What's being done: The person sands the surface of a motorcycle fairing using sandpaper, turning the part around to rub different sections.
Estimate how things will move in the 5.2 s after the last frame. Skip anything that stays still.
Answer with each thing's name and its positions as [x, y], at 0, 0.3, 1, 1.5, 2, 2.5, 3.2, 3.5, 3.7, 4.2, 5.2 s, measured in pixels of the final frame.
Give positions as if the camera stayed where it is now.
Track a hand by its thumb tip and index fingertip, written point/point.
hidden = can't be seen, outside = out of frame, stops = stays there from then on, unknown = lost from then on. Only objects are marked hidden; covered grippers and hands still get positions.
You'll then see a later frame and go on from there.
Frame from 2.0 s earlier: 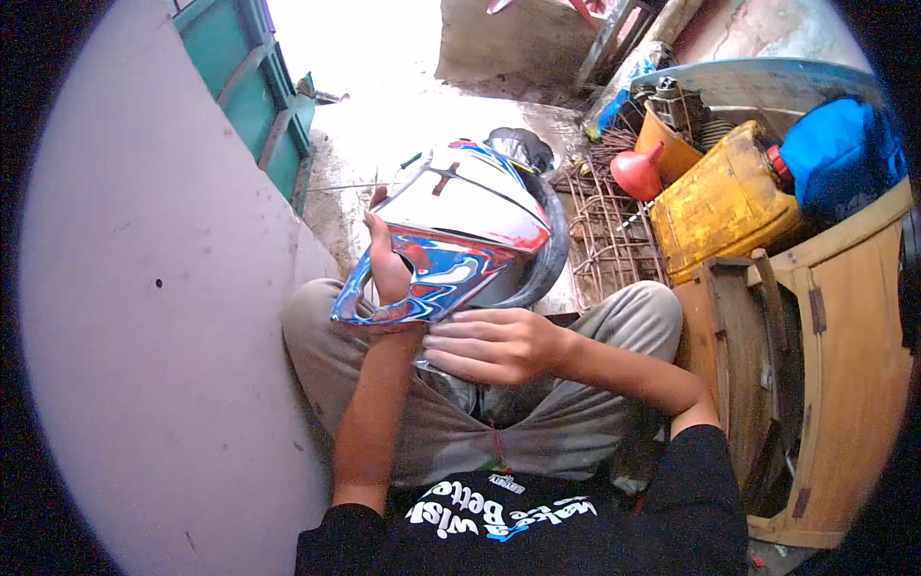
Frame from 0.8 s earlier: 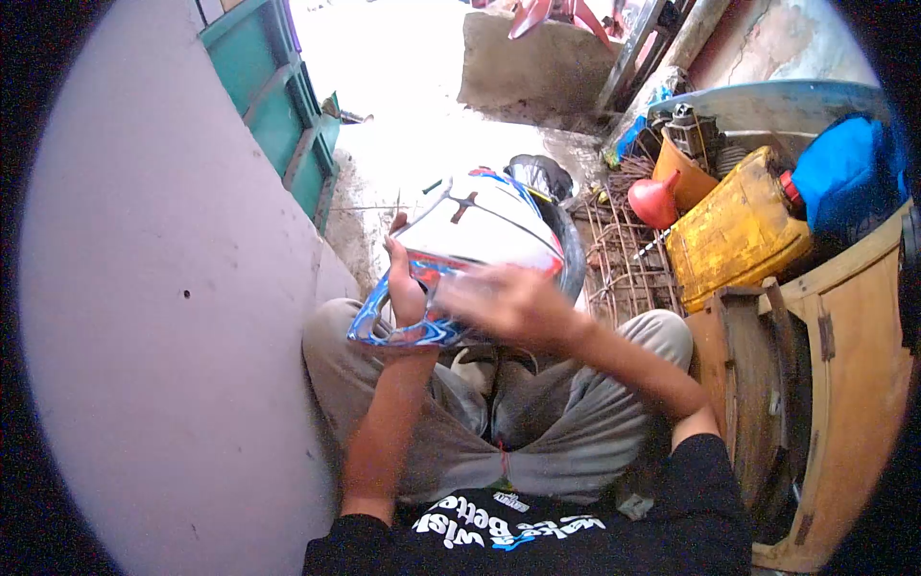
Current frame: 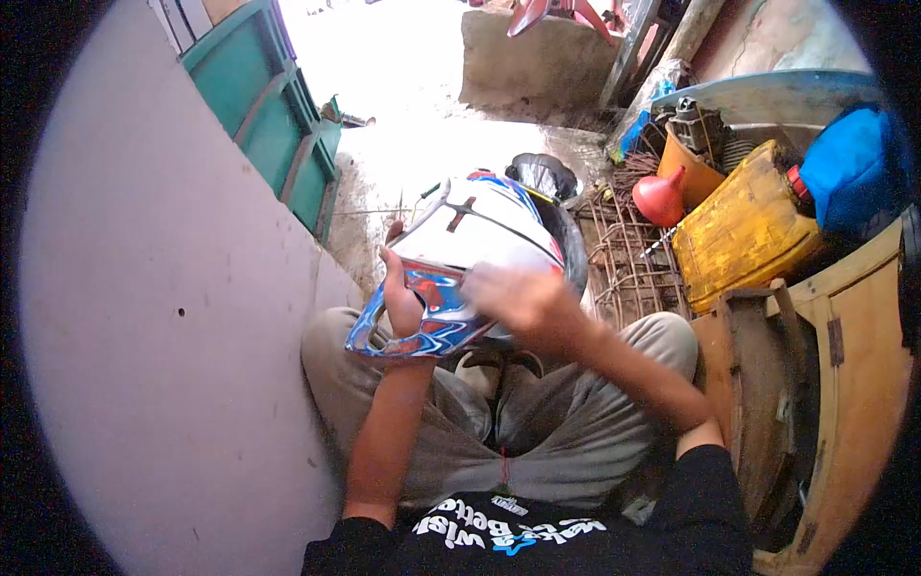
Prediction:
folded dark gray sandpaper: [466, 284] [453, 300] [477, 249] [444, 291] [450, 320] [485, 249] [446, 275] [453, 250] [433, 308] [489, 254] [472, 316]
right hand: [492, 306]/[477, 285] [482, 316]/[463, 299] [497, 277]/[482, 254] [469, 308]/[452, 287] [476, 339]/[463, 324] [500, 275]/[491, 262] [472, 286]/[461, 273] [471, 274]/[464, 256] [468, 312]/[450, 299] [511, 279]/[499, 261] [497, 356]/[476, 325]

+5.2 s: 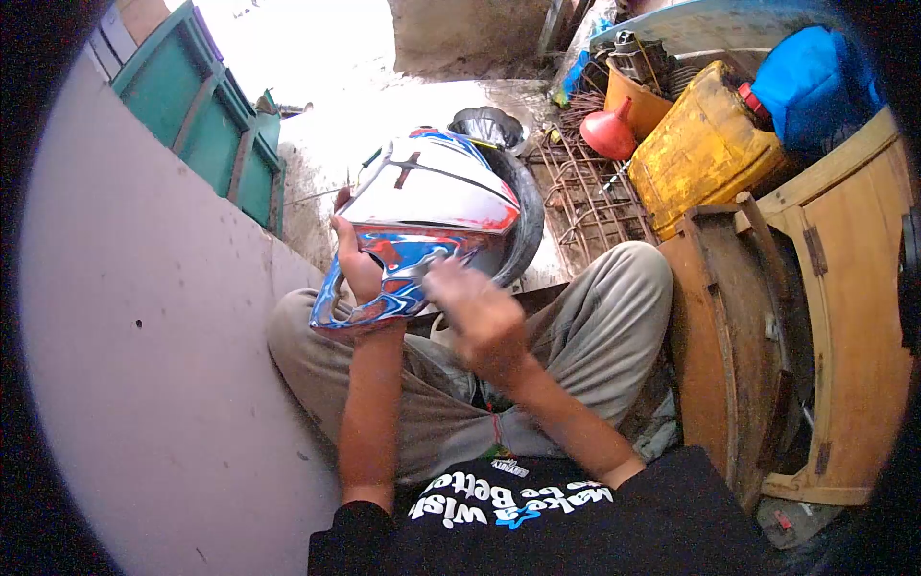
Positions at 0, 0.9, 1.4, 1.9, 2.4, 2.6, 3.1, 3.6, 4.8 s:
white, blue and red motorcycle fairing: [420, 223] [420, 222] [409, 219] [411, 218] [409, 209] [410, 198] [415, 168] [395, 178] [392, 191]
folded dark gray sandpaper: [429, 268] hidden hidden hidden [501, 125] [410, 243] [450, 160] [416, 181] [407, 201]
left hand: [335, 212]/[368, 189] [318, 208]/[366, 188] [320, 207]/[365, 184] [350, 201]/[379, 186] [332, 195]/[377, 167] [317, 180]/[376, 150] [343, 112]/[417, 100] [324, 127]/[395, 107] [321, 155]/[386, 132]
right hand: [463, 305]/[434, 276] [519, 212]/[521, 202] [469, 238]/[472, 228] [467, 234]/[472, 227] [505, 144]/[497, 124] [451, 261]/[421, 244] [476, 183]/[448, 161] [442, 195]/[415, 171] [445, 204]/[421, 190]

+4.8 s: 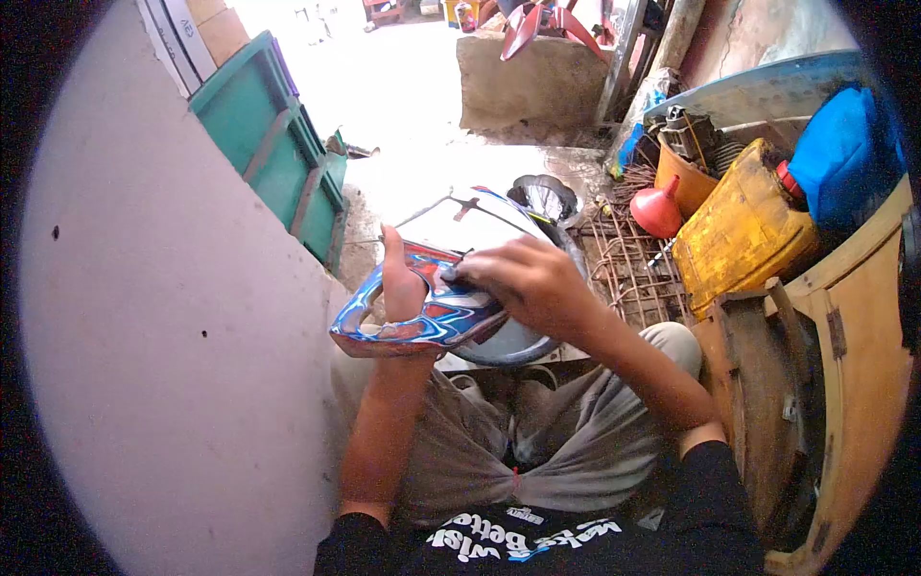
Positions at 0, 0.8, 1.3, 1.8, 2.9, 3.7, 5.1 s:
white, blue and red motorcycle fairing: [443, 262] [471, 278] [455, 284] [452, 288] [459, 287] stops
folded dark gray sandpaper: [455, 275] [444, 326] [472, 271] [474, 272] [447, 324] [494, 252] [460, 312]
left hand: [384, 221]/[444, 207] [397, 245]/[455, 230] [390, 250]/[448, 238] [390, 252]/[444, 242] [389, 257]/[424, 233] [379, 260]/[420, 237] [380, 257]/[412, 235]
right hand: [488, 281]/[468, 267] [470, 347]/[452, 334] [497, 296]/[476, 274] [497, 294]/[480, 280] [476, 340]/[458, 325] [506, 279]/[490, 258] [486, 322]/[460, 313]

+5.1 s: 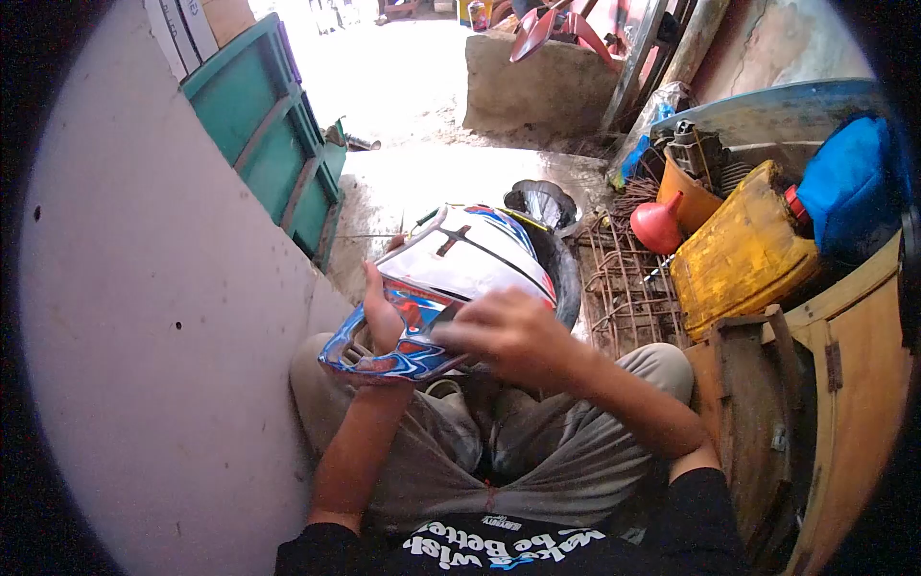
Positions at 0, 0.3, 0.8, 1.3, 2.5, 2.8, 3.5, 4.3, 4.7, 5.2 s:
folded dark gray sandpaper: [443, 321] [447, 309] [435, 302] [476, 253] [470, 266] [463, 273] [471, 247] [442, 297] [454, 278] [444, 295]
left hand: [365, 256]/[401, 235] [363, 257]/[402, 235] [367, 251]/[419, 243] [367, 256]/[416, 244] [368, 248]/[423, 236] [370, 243]/[428, 230] [368, 242]/[422, 230] [371, 245]/[414, 223] [369, 244]/[410, 225] [371, 239]/[413, 218]
right hand: [470, 333]/[443, 322] [470, 328]/[448, 311] [464, 326]/[445, 307] [490, 280]/[473, 257] [490, 297]/[463, 266] [487, 292]/[464, 273] [486, 267]/[468, 249] [471, 320]/[453, 303] [477, 307]/[457, 284] [460, 326]/[441, 312]

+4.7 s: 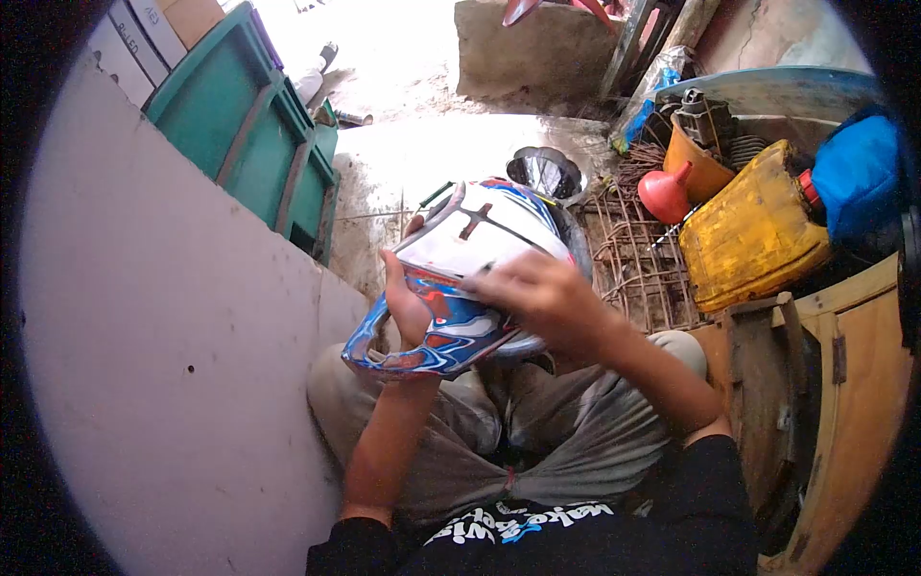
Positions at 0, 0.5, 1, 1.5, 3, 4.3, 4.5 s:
folded dark gray sandpaper: [475, 278] [466, 297] [483, 264] [503, 245] [493, 256] [489, 273] [470, 323]
right hand: [499, 305]/[479, 285] [484, 327]/[465, 315] [508, 287]/[492, 273] [521, 262]/[506, 243] [508, 282]/[492, 263] [507, 297]/[495, 278] [489, 344]/[479, 328]

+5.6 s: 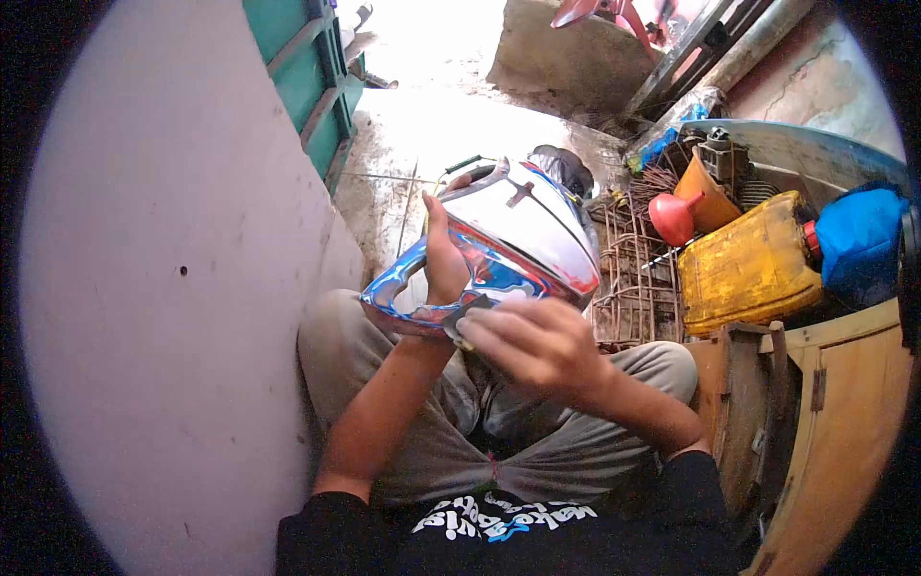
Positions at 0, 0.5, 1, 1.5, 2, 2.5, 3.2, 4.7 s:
folded dark gray sandpaper: [463, 324] [509, 271] [490, 311] [468, 332] [460, 334] [518, 265] [516, 280] [506, 302]
left hand: [422, 191]/[474, 174] [418, 189]/[468, 171] [421, 189]/[469, 171] [421, 190]/[470, 173] [422, 190]/[469, 173] [417, 189]/[474, 180] [416, 194]/[485, 195] [414, 191]/[479, 186]
right hand: [489, 342]/[475, 327] [530, 298]/[513, 275] [513, 327]/[500, 312] [495, 362]/[474, 347] [488, 362]/[472, 348] [531, 302]/[518, 283] [531, 304]/[527, 292] [530, 307]/[522, 302]

